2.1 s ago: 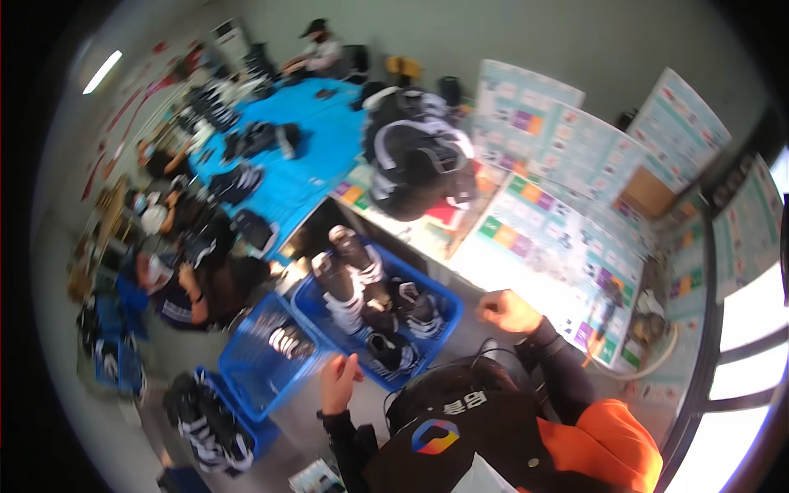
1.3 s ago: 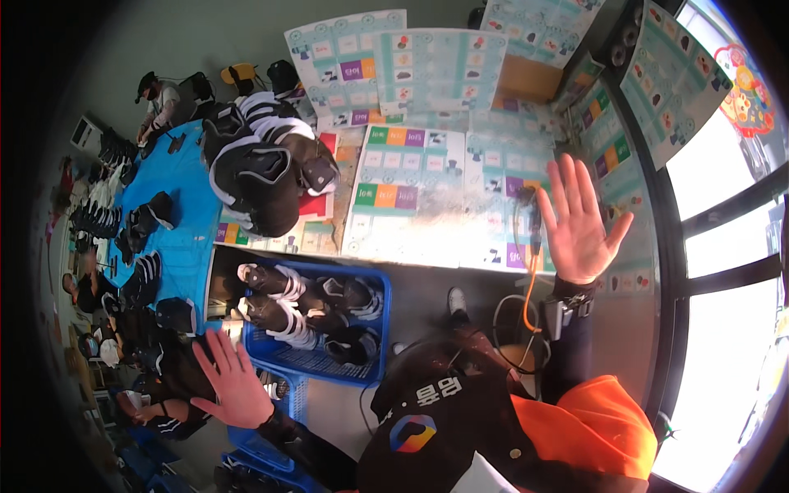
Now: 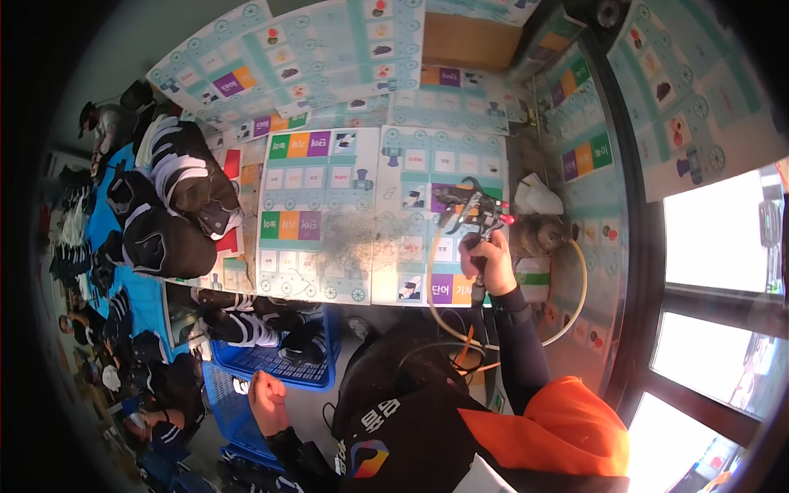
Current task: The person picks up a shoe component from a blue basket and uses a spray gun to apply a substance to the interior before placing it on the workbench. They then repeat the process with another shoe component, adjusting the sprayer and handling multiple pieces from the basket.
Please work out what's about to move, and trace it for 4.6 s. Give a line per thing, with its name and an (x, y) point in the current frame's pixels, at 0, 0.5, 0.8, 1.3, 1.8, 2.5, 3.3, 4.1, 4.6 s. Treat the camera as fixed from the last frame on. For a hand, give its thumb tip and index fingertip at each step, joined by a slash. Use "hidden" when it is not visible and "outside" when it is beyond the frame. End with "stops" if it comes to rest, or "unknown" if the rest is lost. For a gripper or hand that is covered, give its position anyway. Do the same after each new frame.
black spray gun with hoses: (475, 210) (471, 239) (452, 227) (481, 218) (472, 199) (470, 211) (454, 225) (447, 227) (447, 227)
black shoe upper with white lining: (168, 243) (168, 243) (168, 243) (168, 243) (168, 243) (168, 243) (161, 240) (327, 277) (358, 297)
left hand: (260, 373)/(268, 387) (261, 357)/(268, 372) (257, 355)/(265, 371) (198, 448)/(212, 447) outside outside (161, 255)/(157, 249) (278, 271)/(268, 255) (323, 293)/(321, 284)
right hand: (472, 249)/(470, 245) (473, 297)/(453, 269) (470, 286)/(436, 268) (486, 231)/(490, 214) (473, 218)/(481, 209) (468, 232)/(483, 215) (474, 266)/(478, 260) (343, 283)/(335, 253) (367, 290)/(373, 276)

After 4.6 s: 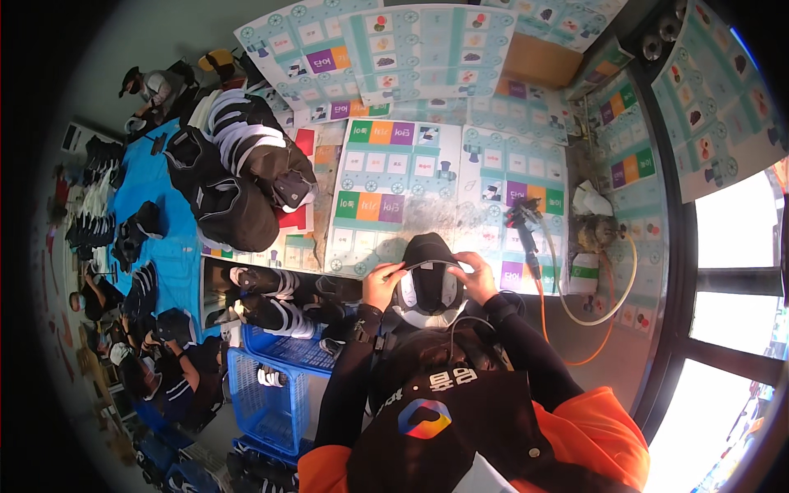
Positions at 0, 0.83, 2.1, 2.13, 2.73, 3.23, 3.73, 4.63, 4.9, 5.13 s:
black spray gun with hoses: (523, 216) (523, 216) (523, 216) (523, 216) (531, 211) (511, 211) (502, 212) (502, 224) (520, 212) (511, 208)
black shoe upper with white lining: (429, 281) (436, 259) (432, 219) (432, 219) (419, 216) (419, 218) (420, 218) (424, 217) (433, 183) (429, 197)
left hand: (403, 272)/(400, 264) (412, 226)/(412, 232) (398, 213)/(392, 209) (399, 212)/(392, 207) (400, 193)/(391, 192) (396, 193)/(393, 194) (398, 192)/(394, 194) (403, 189)/(399, 188) (412, 160)/(414, 166) (418, 177)/(410, 180)
right hand: (449, 270)/(455, 257) (445, 251)/(438, 224) (447, 254)/(451, 261) (446, 256)/(448, 263) (522, 236)/(529, 226) (501, 231)/(496, 230) (496, 229)/(495, 234) (499, 252)/(492, 246) (510, 244)/(507, 235) (501, 228)/(497, 230)

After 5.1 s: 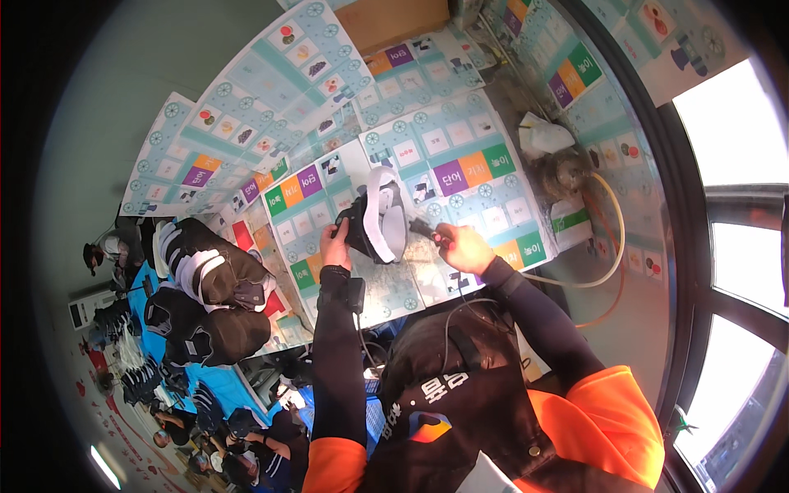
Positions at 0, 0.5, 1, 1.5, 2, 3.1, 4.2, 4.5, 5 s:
black spray gun with hoses: (428, 232) (427, 235) (427, 235) (425, 246) (423, 247) (418, 246) (416, 253) (413, 259) (411, 274)
black shoe upper with white lining: (376, 218) (377, 223) (378, 220) (377, 240) (374, 245) (378, 246) (375, 254) (374, 266) (375, 270)
left hand: (345, 219)/(341, 224) (348, 224)/(344, 219) (348, 221)/(343, 215) (348, 242)/(339, 232) (340, 223)/(345, 223) (348, 219)/(348, 226) (343, 228)/(344, 235) (341, 240)/(341, 245) (342, 246)/(342, 249)
right hand: (441, 240)/(439, 241) (441, 237)/(440, 239) (443, 237)/(440, 240) (442, 246)/(436, 248) (441, 254)/(433, 252) (436, 251)/(432, 250) (435, 255)/(431, 257) (432, 260)/(428, 264) (429, 274)/(429, 277)

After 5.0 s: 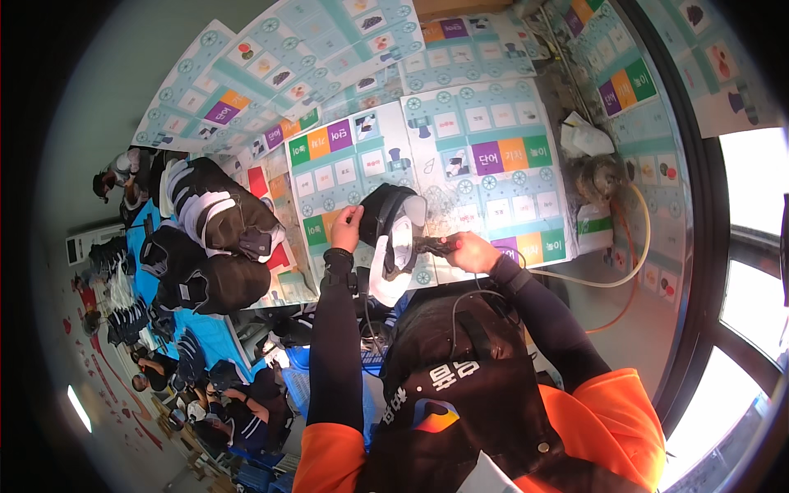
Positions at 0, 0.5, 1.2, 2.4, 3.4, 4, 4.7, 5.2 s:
black spray gun with hoses: (435, 246) (438, 251) (440, 253) (497, 215) (463, 220) (456, 219) (466, 214) (468, 206)
black shoe upper with white lining: (392, 238) (394, 237) (394, 238) (392, 213) (389, 183) (387, 183) (395, 152) (407, 155)
left hand: (362, 207)/(361, 210) (363, 206)/(362, 209) (363, 205)/(361, 208) (412, 225)/(404, 218) (424, 176)/(416, 173) (424, 177)/(418, 174) (416, 177)/(420, 156) (441, 173)/(442, 164)
right hand: (451, 250)/(449, 253) (452, 255)/(451, 257) (450, 259)/(454, 262) (501, 239)/(495, 228) (472, 237)/(468, 230) (470, 232)/(466, 231) (477, 232)/(475, 227) (471, 219)/(474, 220)

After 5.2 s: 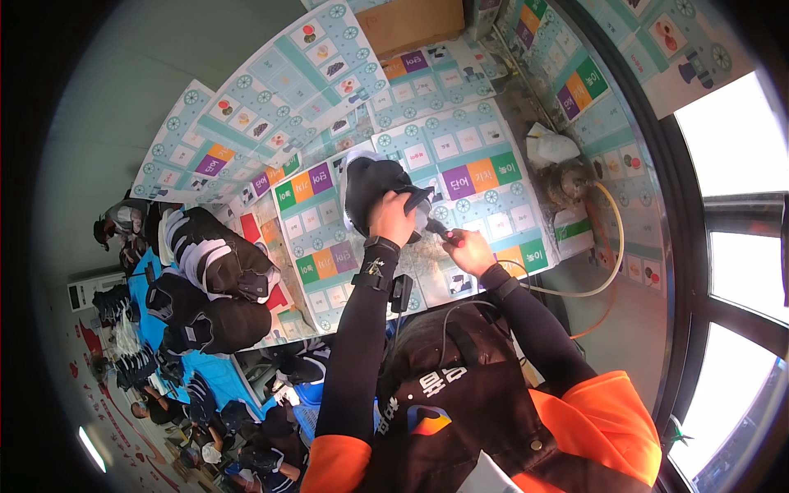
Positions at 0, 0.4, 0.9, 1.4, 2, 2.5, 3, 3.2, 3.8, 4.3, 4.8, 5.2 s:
black shoe upper with white lining: (378, 192) (378, 198) (366, 211) (374, 197) (377, 201) (376, 206) stops
left hand: (412, 205)/(411, 196) (411, 211)/(409, 202) (397, 228)/(390, 211) (395, 221)/(385, 213) (398, 230)/(387, 224) (396, 238)/(385, 230) (396, 241)/(384, 232) stops
right hand: (446, 243)/(450, 244) (445, 248)/(451, 248) (441, 257)/(445, 259) (453, 246)/(452, 246) (449, 237)/(453, 238) (447, 245)/(450, 246) (448, 238)/(452, 239) (445, 244)/(450, 244) (445, 244)/(449, 246) (444, 249)/(448, 249) (449, 241)/(453, 242) (448, 248)/(450, 248)

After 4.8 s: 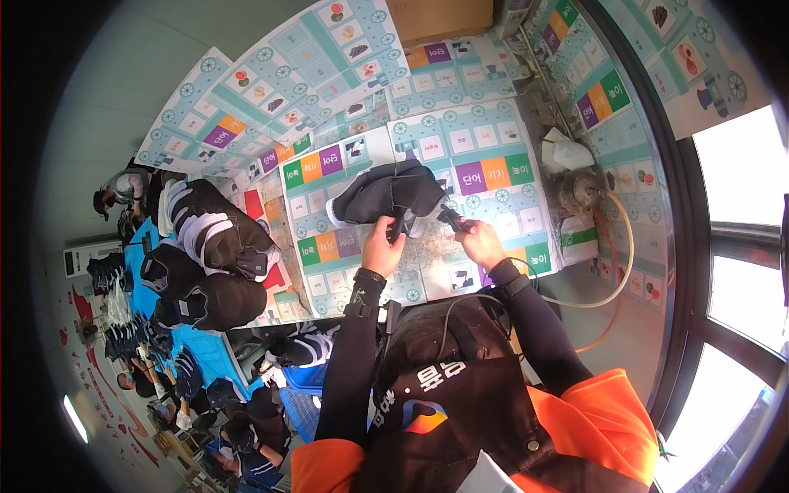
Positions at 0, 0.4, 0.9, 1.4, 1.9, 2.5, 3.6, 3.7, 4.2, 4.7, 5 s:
black spray gun with hoses: (454, 221) (449, 226) (441, 232) (507, 207) (523, 209) (523, 209) (491, 211) (498, 211) (497, 229) (491, 225) (477, 226)
black shoe upper with white lining: (387, 195) (388, 194) (386, 192) (382, 191) (403, 205) (400, 233) (401, 206) (415, 197) (415, 197) (395, 204) (392, 196)
left hand: (403, 235)/(394, 223) (404, 235)/(394, 222) (400, 227)/(391, 216) (336, 220)/(337, 206) (340, 236)/(342, 218) (333, 251)/(336, 231) (388, 203)/(372, 194) (437, 213)/(425, 191) (483, 234)/(490, 222) (377, 197)/(352, 218) (360, 182)/(365, 199)
right hand: (457, 235)/(461, 237) (455, 242)/(457, 242) (453, 244)/(456, 248) (507, 224)/(514, 218) (446, 218)/(455, 191) (449, 171)/(458, 195) (487, 230)/(483, 222) (493, 227)/(489, 222) (483, 236)/(481, 230) (479, 244)/(482, 234) (475, 247)/(473, 241)

